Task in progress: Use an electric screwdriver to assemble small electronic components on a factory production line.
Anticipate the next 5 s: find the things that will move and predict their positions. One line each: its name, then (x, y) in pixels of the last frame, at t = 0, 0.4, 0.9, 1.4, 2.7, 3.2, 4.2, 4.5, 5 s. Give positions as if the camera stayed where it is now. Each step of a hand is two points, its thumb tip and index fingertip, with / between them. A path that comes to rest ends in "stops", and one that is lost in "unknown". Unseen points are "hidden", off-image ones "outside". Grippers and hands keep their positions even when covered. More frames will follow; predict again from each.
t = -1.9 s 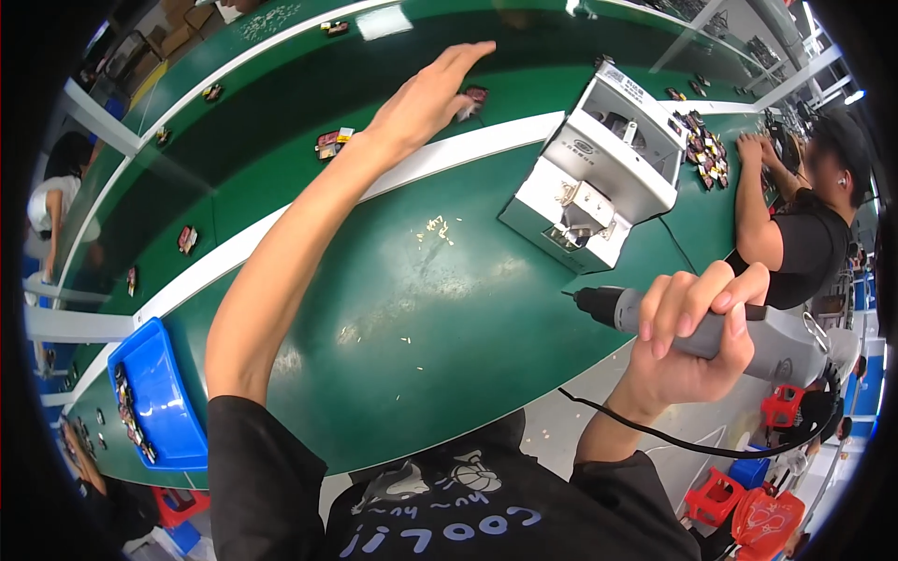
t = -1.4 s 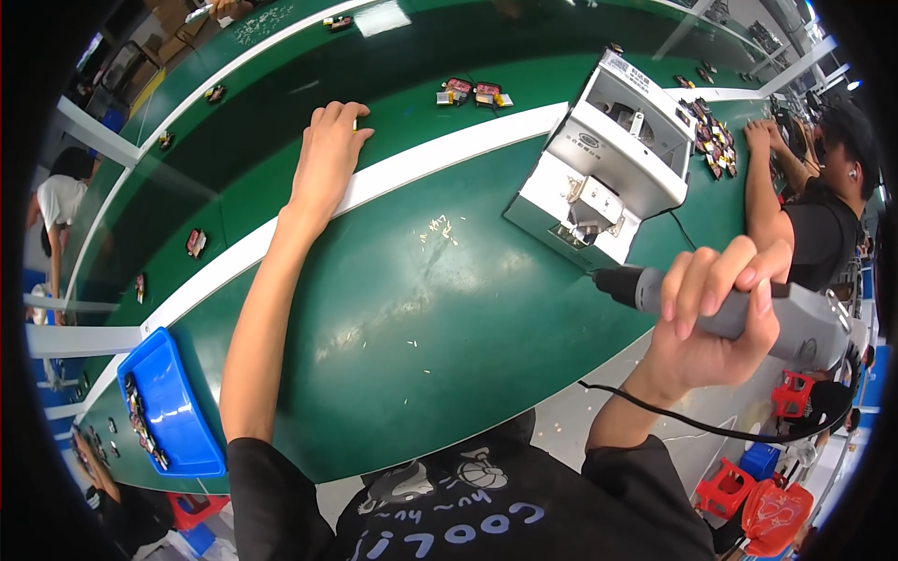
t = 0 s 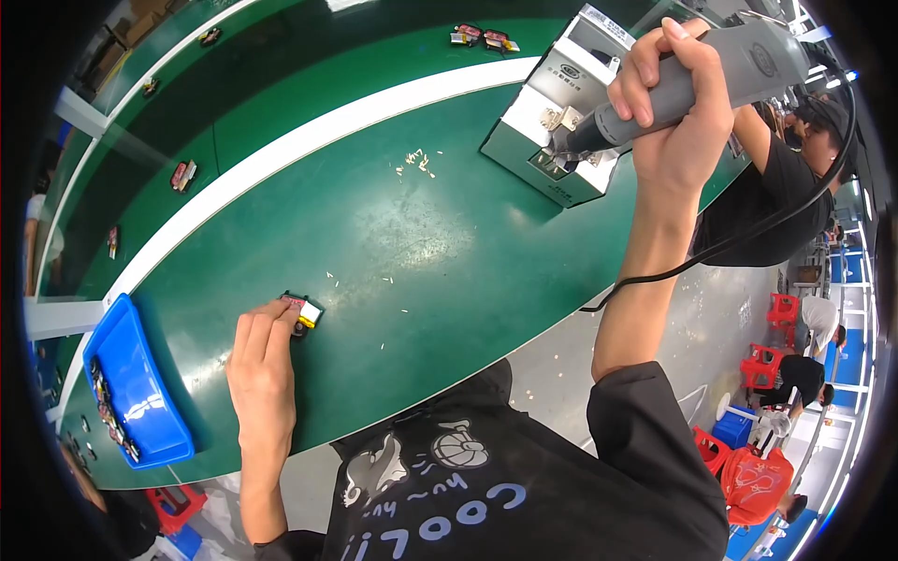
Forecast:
grey electric screwdriver: (681, 91) (686, 97) (685, 93) (692, 93) (385, 341) (381, 339) (424, 288) (640, 240) (771, 217)
small black component with pink circuit board: (300, 311) (314, 310) (310, 313) (314, 312) (335, 329) (339, 326) (336, 326) (344, 226) (400, 66)
small black component with pink circuit board: (184, 175) (184, 175) (184, 175) (184, 175) (184, 175) (184, 175) (184, 175) (184, 175) (260, 117)
left hand: (285, 342)/(290, 313) (300, 335)/(305, 310) (298, 337)/(302, 314) (304, 336)/(306, 317) (342, 345)/(341, 337) (346, 351)/(344, 339) (346, 362)/(345, 350) (329, 230)/(346, 211) (306, 97)/(302, 76)
right hand: (680, 34)/(670, 61) (675, 40)/(668, 62) (682, 35)/(674, 67) (703, 35)/(694, 61) (401, 293)/(373, 296) (367, 294)/(371, 293) (305, 308)/(345, 289) (682, 208)/(657, 204) (832, 250)/(821, 222)

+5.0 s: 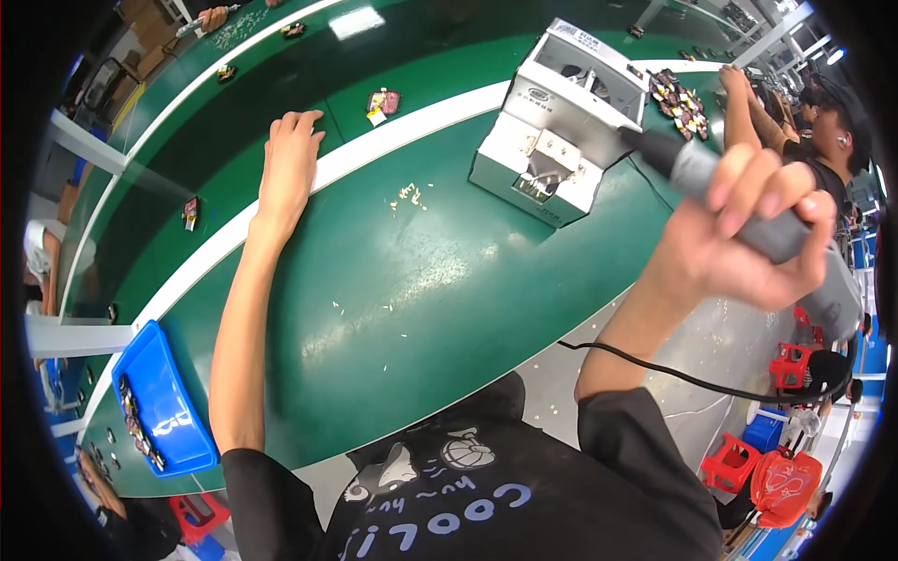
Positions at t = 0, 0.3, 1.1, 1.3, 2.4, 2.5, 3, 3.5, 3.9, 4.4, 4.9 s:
grey electric screwdriver: (751, 213) (790, 162) (625, 85) (658, 113) (382, 339) (371, 338) (352, 333) (347, 338) (563, 266) (664, 114) (598, 98)
small black component with pink circuit board: (301, 140) (307, 137) (278, 353) (296, 352) (346, 345) (345, 346) (349, 346) (348, 348) (350, 205) (370, 102) (370, 102)
small black component with pink circuit board: (191, 213) (191, 213) (191, 213) (191, 213) (191, 213) (191, 213) (191, 213) (191, 213) (191, 213) (228, 257) (277, 306)
left hand: (323, 135)/(317, 115) (323, 140)/(315, 123) (284, 375)/(282, 344) (286, 375)/(293, 350) (349, 362)/(348, 362) (349, 361)/(347, 365) (352, 362)/(348, 365) (352, 370)/(348, 371) (330, 242)/(345, 216) (286, 146)/(285, 128) (290, 325)/(287, 305)
right hand: (821, 237)/(804, 209) (848, 157)/(827, 132) (618, 22)/(608, 57) (666, 46)/(647, 62) (404, 289)/(370, 309) (383, 289)/(360, 308) (348, 291)/(339, 304) (301, 346)/(343, 324) (635, 231)/(608, 215) (660, 63)/(644, 80) (583, 40)/(579, 65)

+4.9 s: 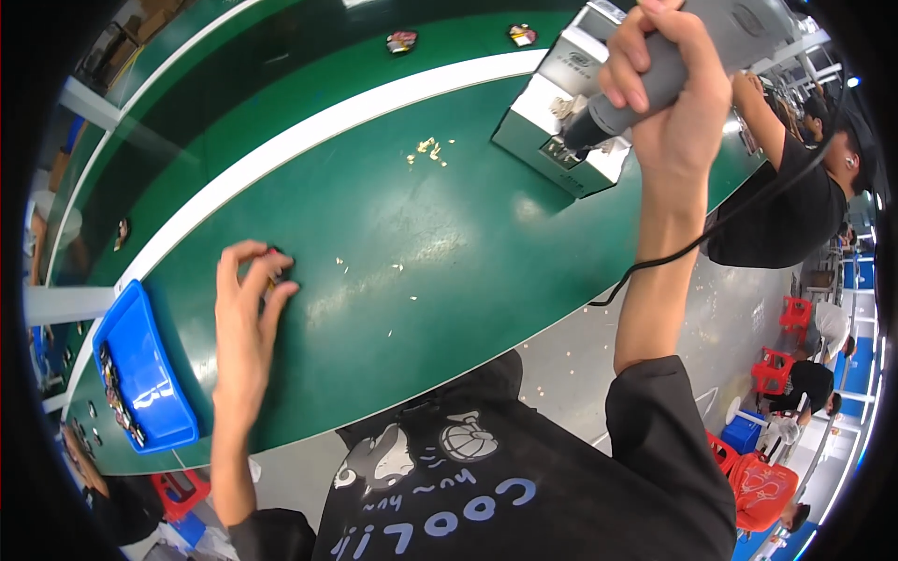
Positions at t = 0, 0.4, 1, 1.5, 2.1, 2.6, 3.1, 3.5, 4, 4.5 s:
grey electric screwdriver: (671, 73) (501, 267) (302, 282) (293, 283) (333, 285) (740, 105) (679, 61) (601, 188) stops
small black component with pink circuit board: (275, 266) (297, 306) (349, 297) (367, 294) (365, 304) (315, 139) (494, 32) stops
small black component with pink circuit board: hidden hidden hidden hidden hidden hidden hidden hidden (131, 398) (144, 379)
left hand: (289, 288)/(286, 265) (293, 325)/(298, 297) (327, 321)/(325, 317) (328, 318)/(324, 322) (330, 341)/(326, 336) (288, 173)/(300, 139) (118, 354)/(108, 349) (157, 371)/(138, 362) (141, 399)/(124, 396) (154, 396)/(130, 377)
right hand: (664, 13)/(655, 37) (557, 183)/(516, 196) (296, 222)/(279, 242) (281, 232)/(281, 246) (262, 292)/(309, 269) (763, 48)/(736, 51) (680, 7)/(672, 38) (643, 132)/(628, 130) (629, 139)/(628, 138) (620, 147)/(617, 141)

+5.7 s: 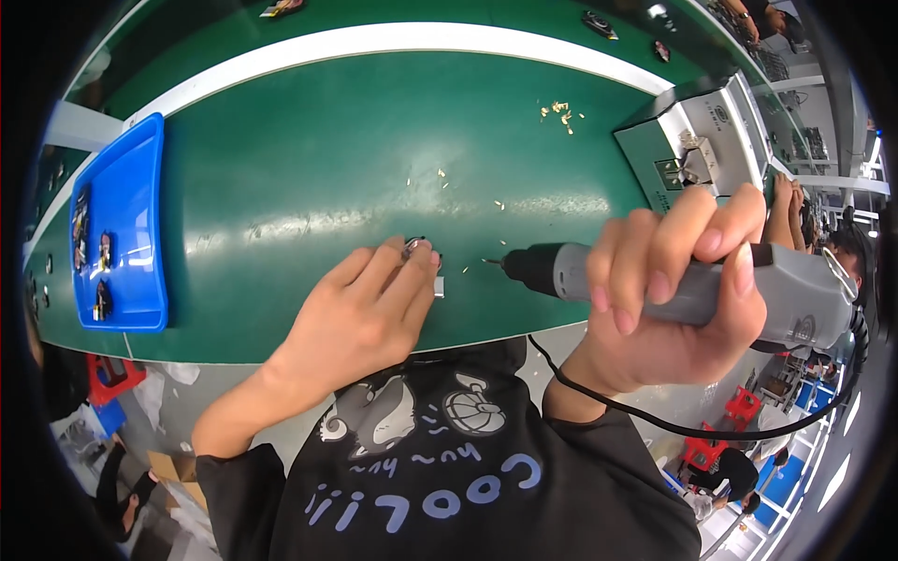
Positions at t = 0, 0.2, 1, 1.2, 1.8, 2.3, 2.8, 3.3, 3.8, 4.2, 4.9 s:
grey electric screwdriver: (681, 285) (636, 273) (594, 287) (595, 291) (639, 288) (798, 172) (764, 212) (699, 287) (588, 251) (549, 239) (668, 445)
small black component with pink circuit board: (424, 258) (424, 257) (422, 263) (422, 261) (421, 262) (496, 63) (548, 12) stops
small black component with pink circuit board: (282, 7) (282, 7) (282, 7) (282, 7) (282, 7) (282, 7) outside (371, 241) (371, 240) (372, 236) (381, 216)
left hand: (406, 290)/(418, 261) (406, 281)/(411, 261) (407, 294)/(408, 285) (404, 294)/(406, 284) (400, 302)/(407, 282) (448, 73)/(467, 63) outside (366, 275)/(374, 236) (375, 268)/(379, 259) (371, 275)/(372, 264) (361, 252)/(376, 237)
right hand: (751, 256)/(718, 248) (693, 235)/(655, 234) (627, 236)/(598, 238) (609, 243)/(589, 241) (583, 277)/(594, 257) (807, 136)/(800, 144) (779, 179)/(770, 187) (752, 267)/(730, 253) (579, 207)/(566, 190) (526, 198)/(523, 178) (621, 535)/(653, 505)

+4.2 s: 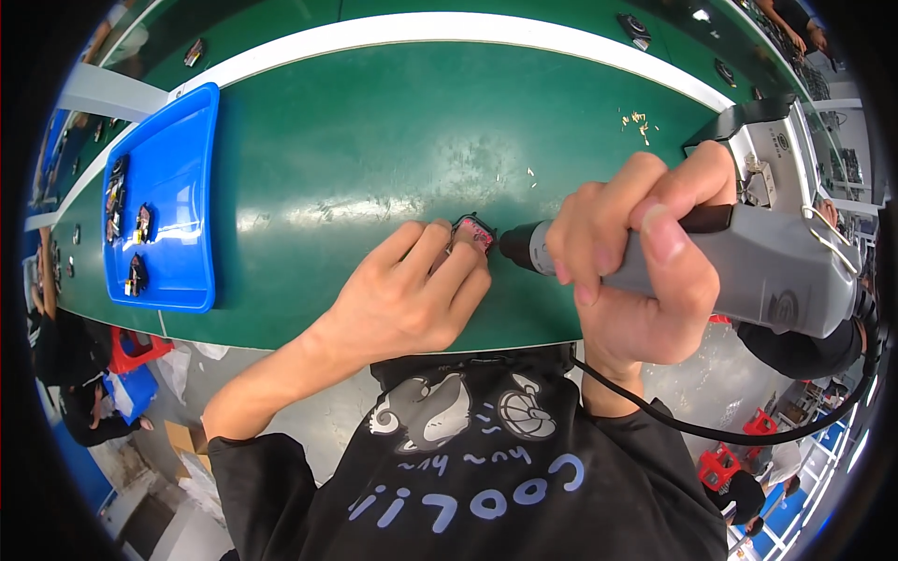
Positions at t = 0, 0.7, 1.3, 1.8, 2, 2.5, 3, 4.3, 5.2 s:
grey electric screwdriver: (681, 264) (759, 446) (792, 531) hidden (773, 541) (818, 326) (824, 289) (833, 197) (724, 262)
small black component with pink circuit board: (471, 234) (473, 213) outside outside outside outside outside outside hidden
small black component with pink circuit board: hidden hidden hidden hidden hidden (117, 219) (449, 234) (535, 233) (530, 242)
left hand: (450, 271)/(455, 260) (444, 247)/(463, 233) (309, 33)/outside (129, 233)/(116, 233) (146, 231)/(127, 225) (131, 220)/(106, 206) (442, 270)/(413, 199) (490, 265)/(522, 241) (518, 264)/(512, 264)
right hand: (665, 223)/(662, 203) (716, 524)/(742, 497) unknown

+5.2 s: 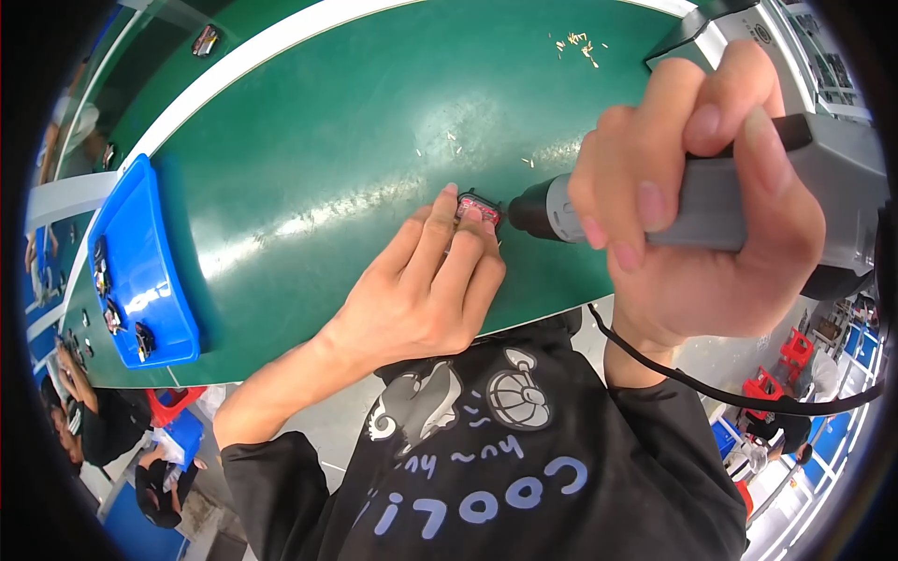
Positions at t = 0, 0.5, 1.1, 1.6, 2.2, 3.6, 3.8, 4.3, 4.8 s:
grey electric screwdriver: (702, 201) (697, 196) (872, 238) hidden hidden (796, 209) (803, 234) (794, 246) (792, 246)
small black component with pink circuit board: (477, 210) (478, 213) (486, 126) outside stops
small black component with pink circuit board: (143, 341) (143, 341) (143, 341) (145, 337) (146, 334) (155, 304) (295, 216) (364, 180) (377, 177)
left hand: (470, 237)/(462, 240) (473, 242)/(462, 246) (441, 166)/(475, 134) (145, 208)/(131, 186) (149, 327)/(135, 314) (184, 287)/(141, 286) (337, 234)/(288, 185) (366, 234)/(331, 164) (354, 208)/(365, 165)
right hand: (788, 139)/(726, 139) (688, 166)/(642, 183) unknown

